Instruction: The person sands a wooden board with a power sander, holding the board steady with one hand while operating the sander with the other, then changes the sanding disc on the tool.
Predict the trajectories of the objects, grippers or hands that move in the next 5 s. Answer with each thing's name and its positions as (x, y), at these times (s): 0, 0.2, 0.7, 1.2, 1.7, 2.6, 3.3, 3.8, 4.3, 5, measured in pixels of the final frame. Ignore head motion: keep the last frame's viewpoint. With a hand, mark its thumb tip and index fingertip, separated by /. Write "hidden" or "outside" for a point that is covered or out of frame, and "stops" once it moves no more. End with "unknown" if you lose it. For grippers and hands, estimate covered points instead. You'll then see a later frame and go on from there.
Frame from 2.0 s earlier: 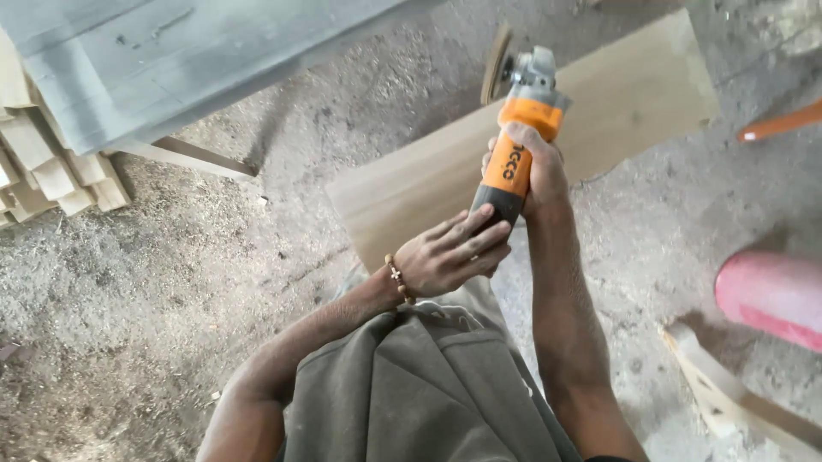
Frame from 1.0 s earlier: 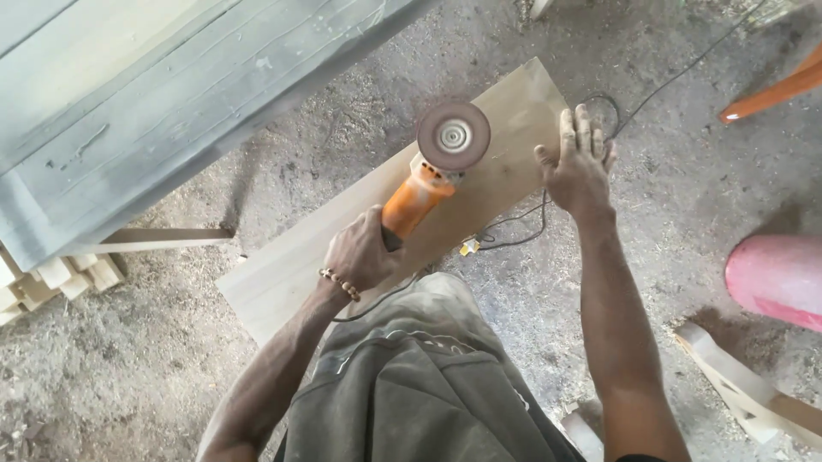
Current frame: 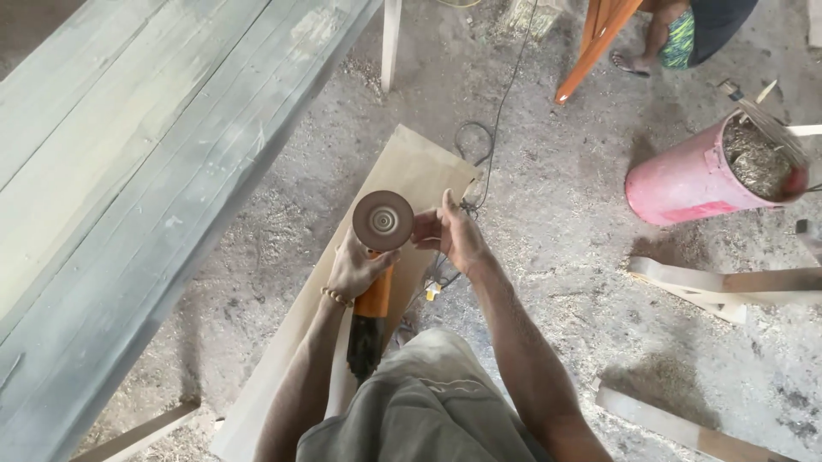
orange and black angle grinder: (374, 290) (376, 290) (380, 287) (377, 289) (377, 288) (384, 281) (388, 281) (385, 287) (391, 290) (393, 286)
worn brown sanding disc: (383, 219) (384, 218) (393, 213) (390, 215) (391, 215) (397, 209) (398, 209) (393, 212) (441, 236) (441, 223)
left hand: (398, 253)/(375, 213) (399, 251)/(374, 213) (406, 249)/(378, 221) (404, 250)/(376, 220) (405, 250)/(378, 218) (407, 245)/(379, 214) (409, 247)/(380, 218) (408, 250)/(382, 213) (422, 263)/(399, 219) (416, 253)/(399, 214)
right hand: (452, 191)/(415, 220) (455, 188)/(413, 216) (455, 189)/(413, 216) (449, 192)/(408, 219) (450, 189)/(409, 219) (456, 191)/(455, 204) (393, 221)/(423, 169) (365, 254)/(392, 169) (441, 206)/(438, 226) (425, 214)/(451, 188)

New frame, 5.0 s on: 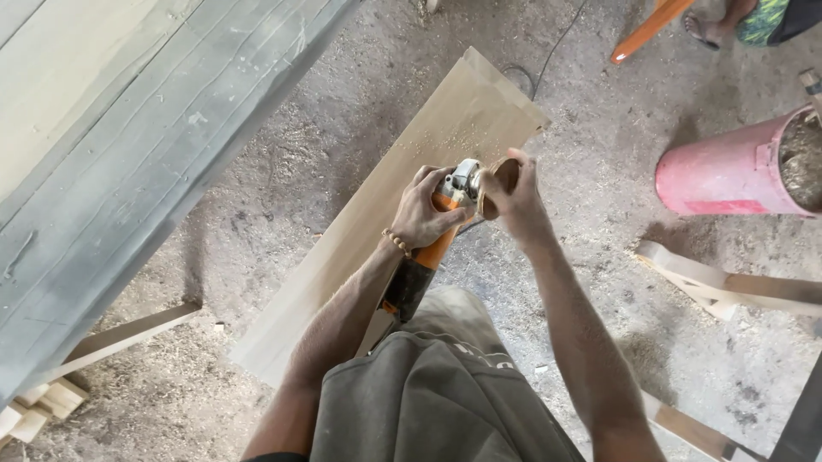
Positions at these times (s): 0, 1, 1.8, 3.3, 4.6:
worn brown sanding disc: (497, 187) (495, 182) (489, 181) (470, 170) (509, 141)
left hand: (466, 216)/(451, 170) (466, 225)/(450, 177) (458, 211)/(449, 173) (448, 199)/(441, 166) (427, 148)/(426, 131)
right hand: (487, 175)/(512, 151) (474, 170)/(496, 160) (471, 254)/(476, 245) (497, 154)/(501, 149) (539, 148)/(536, 144)

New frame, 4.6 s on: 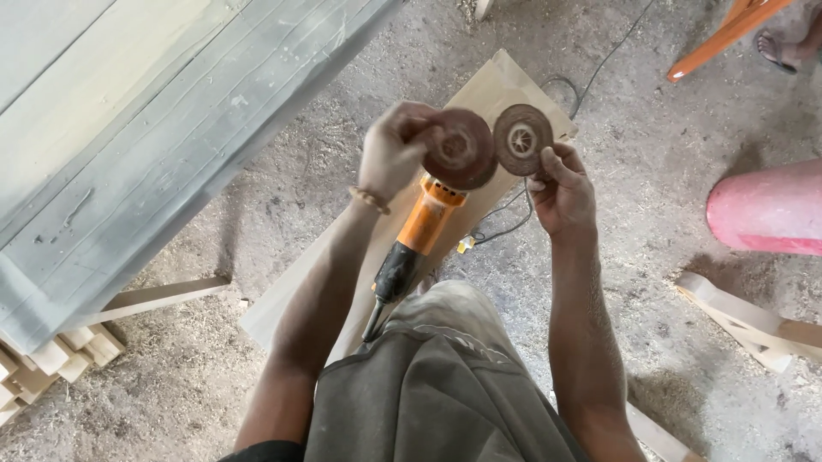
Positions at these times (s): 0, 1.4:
left hand: (438, 136)/(438, 118) (454, 154)/(452, 126)
right hand: (552, 148)/(550, 144) (474, 151)/(489, 123)

